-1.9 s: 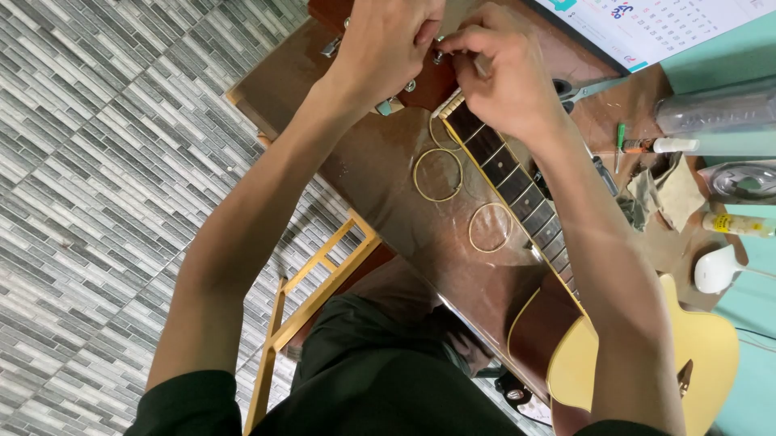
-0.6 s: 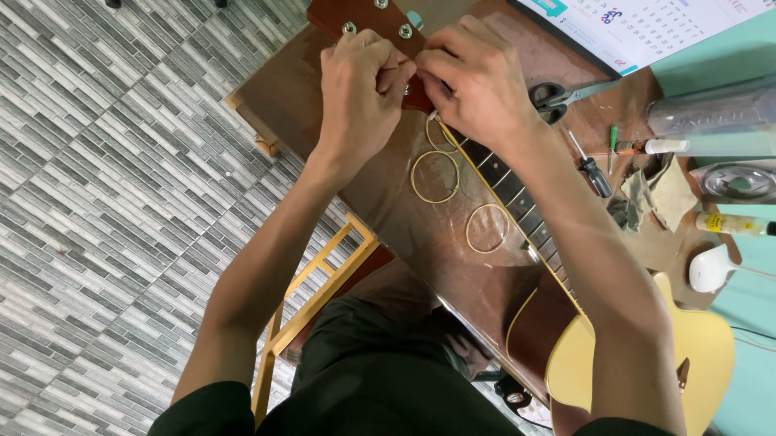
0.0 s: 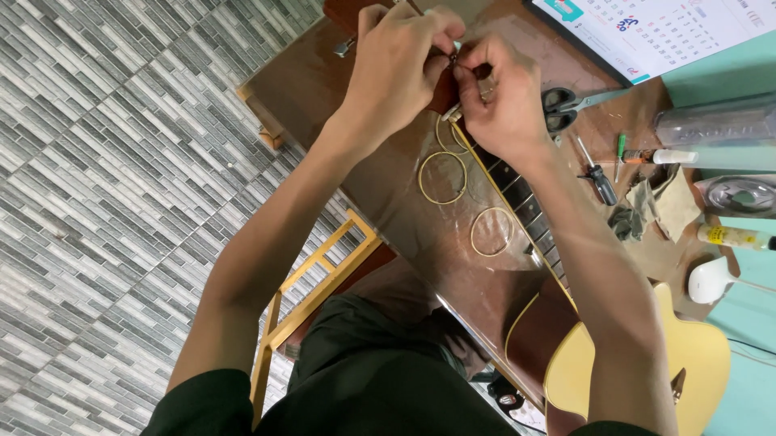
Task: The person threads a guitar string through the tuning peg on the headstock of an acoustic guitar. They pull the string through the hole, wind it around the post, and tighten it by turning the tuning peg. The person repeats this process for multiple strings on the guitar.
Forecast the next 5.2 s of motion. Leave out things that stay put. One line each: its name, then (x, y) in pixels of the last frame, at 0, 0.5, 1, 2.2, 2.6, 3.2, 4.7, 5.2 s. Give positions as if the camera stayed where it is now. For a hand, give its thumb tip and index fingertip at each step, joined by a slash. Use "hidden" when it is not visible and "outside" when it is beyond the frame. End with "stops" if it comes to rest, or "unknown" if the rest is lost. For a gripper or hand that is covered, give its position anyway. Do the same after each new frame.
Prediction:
thin steel guitar string: (455, 57) (461, 56) (449, 36) (444, 57) (457, 57) stops
left hand: (435, 61)/(456, 38) (441, 54)/(452, 46) (432, 41)/(444, 36) (423, 49)/(447, 16) (439, 58)/(451, 33) (445, 52)/(447, 50) (440, 56)/(445, 50) (431, 55)/(430, 54)
right hand: (463, 69)/(467, 71) (471, 65)/(474, 66) (454, 44)/(455, 41) (454, 63)/(456, 66) (468, 59)/(475, 59) (473, 66)/(458, 62) (464, 53)/(463, 55) unknown

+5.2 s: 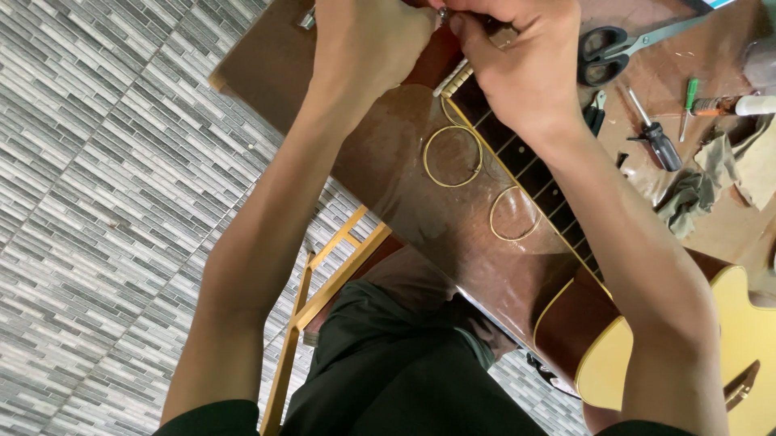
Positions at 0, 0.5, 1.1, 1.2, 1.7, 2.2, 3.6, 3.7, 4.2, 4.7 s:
thin steel guitar string: (444, 12) (441, 11) (440, 8) (440, 9) (445, 10) (447, 9) (452, 6) (450, 4) (447, 2) (456, 3)
left hand: (418, 13)/(414, 13) (414, 11)/(409, 13) (412, 14)/(424, 0) (412, 19)/outside (420, 15)/outside (424, 16)/outside (426, 12)/outside stops

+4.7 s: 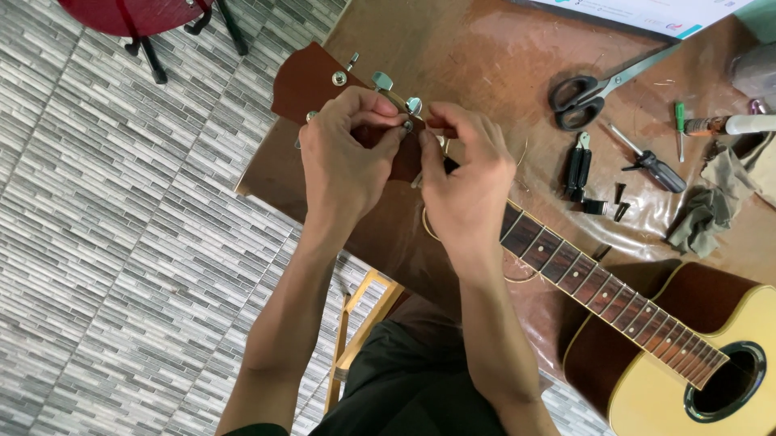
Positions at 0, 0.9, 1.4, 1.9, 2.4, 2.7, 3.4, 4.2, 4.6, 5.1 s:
right hand: (431, 134)/(423, 114) (420, 128)/(408, 117) (422, 132)/(409, 124) (424, 135)/(412, 119) (423, 134)/(410, 120) (423, 132)/(408, 120) (419, 128)/(409, 121) (412, 129)/(406, 114) (413, 130)/(417, 112) (419, 129)/(409, 121)

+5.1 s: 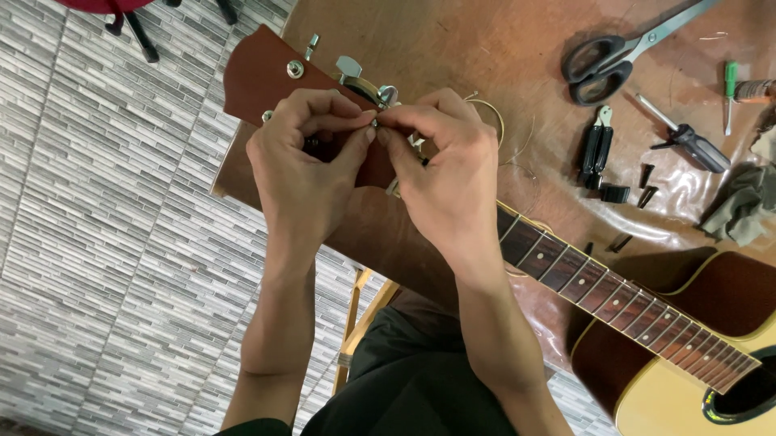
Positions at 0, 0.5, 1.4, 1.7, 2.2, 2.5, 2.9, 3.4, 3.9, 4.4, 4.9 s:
left hand: (367, 129)/(357, 116) (364, 130)/(351, 115) (359, 135)/(354, 113) (359, 126)/(365, 127) (366, 125)/(365, 131) (366, 123)/(346, 124) (371, 128)/(351, 123) (372, 124)/(362, 131) (368, 124)/(366, 132) (369, 121)/(363, 131) (362, 120)/(356, 134)

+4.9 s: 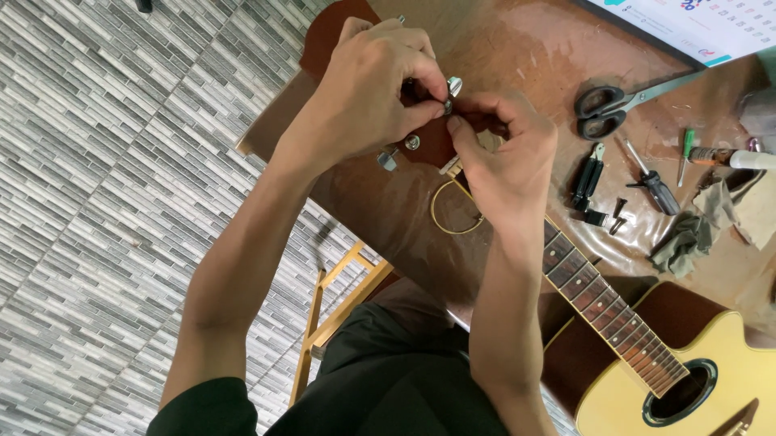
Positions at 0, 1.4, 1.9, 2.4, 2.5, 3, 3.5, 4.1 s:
thin steel guitar string: (450, 108) (478, 134) (523, 204) (519, 193) (521, 195) (517, 183) (517, 177) (482, 130)
left hand: (438, 100)/(433, 111) (444, 115)/(455, 99) (466, 91)/(464, 100) (497, 47)/(498, 47) (499, 49)/(502, 44) (450, 101)/(457, 89) (434, 59)/(442, 71) (428, 93)/(437, 103)
right hand: (459, 122)/(452, 106) (504, 137)/(503, 115) (564, 279)/(566, 266) (515, 397)/(513, 388) (507, 409)/(501, 398) (475, 385)/(468, 374) (449, 383)/(444, 373) (488, 143)/(479, 125)

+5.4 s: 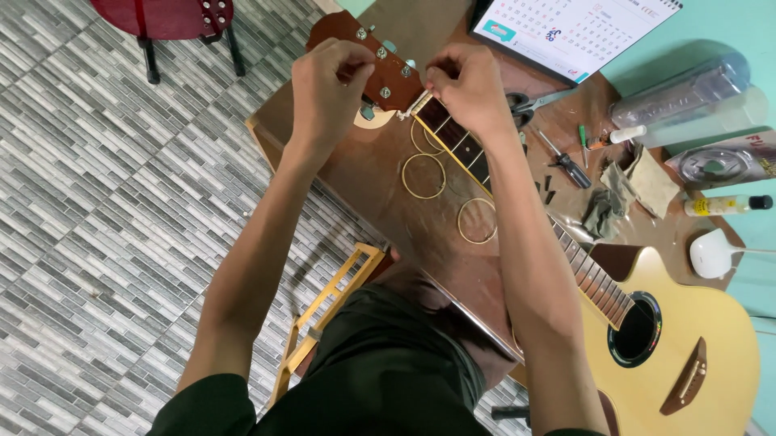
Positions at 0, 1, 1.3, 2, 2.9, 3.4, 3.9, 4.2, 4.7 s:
thin steel guitar string: (422, 82) (412, 62) (417, 56) (402, 61) (424, 50) (418, 52) (414, 38) (398, 50) (413, 37)
left hand: (367, 63)/(375, 60) (402, 59)/(399, 45) (405, 62)/(411, 65) (395, 30)/(397, 31) (416, 64)/(418, 63) (415, 65)/(413, 58) (404, 41)/(406, 40) (382, 34)/(387, 31) (391, 45)/(401, 44)
right hand: (433, 75)/(426, 84) (424, 60)/(415, 29) (427, 24)/(420, 23) (403, 65)/(398, 67) (433, 14)/(439, 17) (437, 2)/(439, 8) (425, 6)/(425, 15) (401, 38)/(401, 47) (430, 14)/(429, 15)

